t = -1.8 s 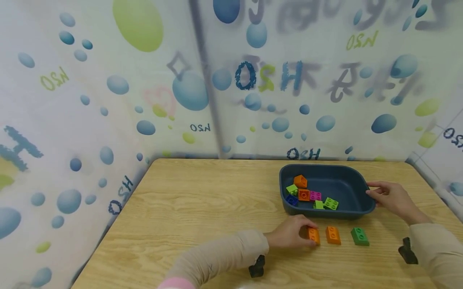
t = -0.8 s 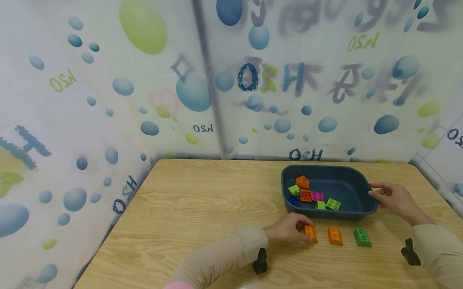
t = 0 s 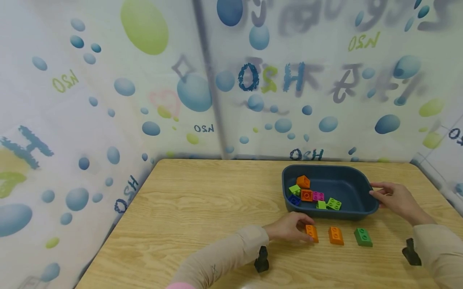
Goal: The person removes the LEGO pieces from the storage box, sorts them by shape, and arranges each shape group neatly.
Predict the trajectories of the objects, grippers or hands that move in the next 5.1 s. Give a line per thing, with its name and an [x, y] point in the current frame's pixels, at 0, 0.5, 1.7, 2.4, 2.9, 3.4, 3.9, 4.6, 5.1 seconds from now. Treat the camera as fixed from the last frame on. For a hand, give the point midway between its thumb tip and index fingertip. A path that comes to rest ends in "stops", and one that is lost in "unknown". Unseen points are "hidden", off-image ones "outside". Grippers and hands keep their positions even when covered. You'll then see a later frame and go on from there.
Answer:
left hand: [310, 233] [311, 233] [308, 215] [306, 189] [310, 193] [310, 194] [310, 196] [309, 201] [308, 201]

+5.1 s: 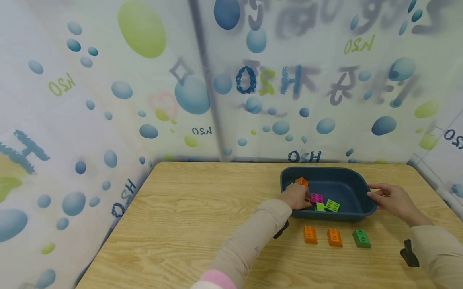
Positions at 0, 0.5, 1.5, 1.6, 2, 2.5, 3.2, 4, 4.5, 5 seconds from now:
orange curved LEGO brick: [307, 197] [307, 194] [307, 200] [306, 203] [296, 217] [288, 230] stops
left hand: [306, 202] [306, 194] [304, 199] [303, 202] [293, 216] [284, 229] [282, 231] [284, 233] [283, 233] [284, 229]

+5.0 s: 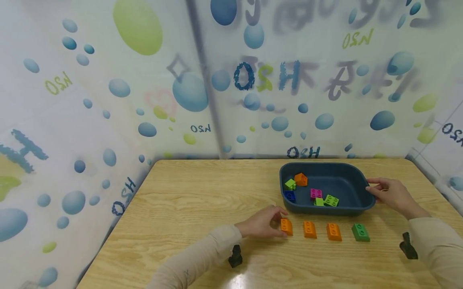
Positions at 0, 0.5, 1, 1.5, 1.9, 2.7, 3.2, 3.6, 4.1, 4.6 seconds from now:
left hand: [283, 225] [291, 198] [300, 180] [304, 178] [302, 179] [304, 181] [303, 183] [302, 184] [305, 177] [295, 174]

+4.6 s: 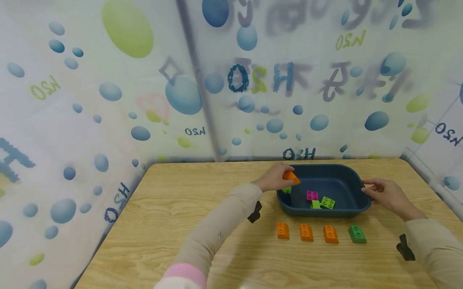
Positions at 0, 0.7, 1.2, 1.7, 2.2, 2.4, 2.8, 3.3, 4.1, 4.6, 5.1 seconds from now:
orange curved LEGO brick: [292, 177] [282, 196] [265, 213] [262, 224] [263, 222] [263, 222] [264, 223] [264, 223] [264, 227] stops
left hand: [291, 176] [280, 194] [265, 210] [260, 220] [260, 219] [259, 218] [259, 219] [261, 223] [261, 223] [262, 222] [262, 228]

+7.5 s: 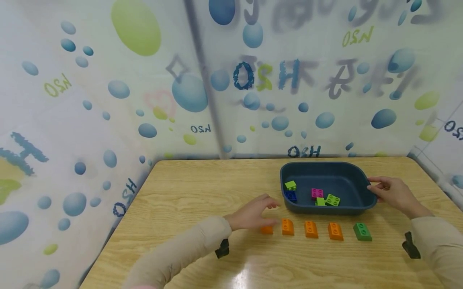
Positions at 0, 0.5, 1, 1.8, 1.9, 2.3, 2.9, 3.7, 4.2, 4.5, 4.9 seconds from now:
lime green square LEGO brick: [320, 201] [320, 201] [321, 201] [321, 201] [321, 201] [319, 200] [319, 200] [316, 193] [332, 201] [349, 221] [368, 254]
left hand: [276, 214] [307, 204] [323, 198] [318, 204] [318, 204] [317, 200] [318, 201] [317, 195] [331, 204] [348, 223] [366, 254]

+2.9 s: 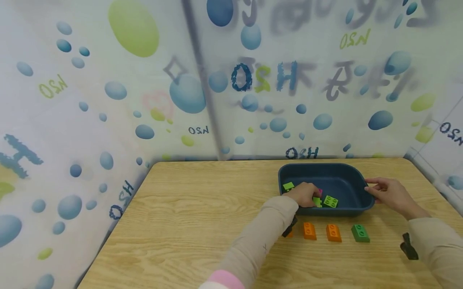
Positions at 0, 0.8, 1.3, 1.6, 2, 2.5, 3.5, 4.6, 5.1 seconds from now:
lime green square LEGO brick: [317, 201] [315, 194] [330, 203] [347, 223] [366, 255] [375, 273] [374, 273] [373, 267] [372, 265]
left hand: [316, 203] [315, 197] [329, 206] [346, 224] [365, 255] [375, 273] [365, 271] [369, 266] [366, 265]

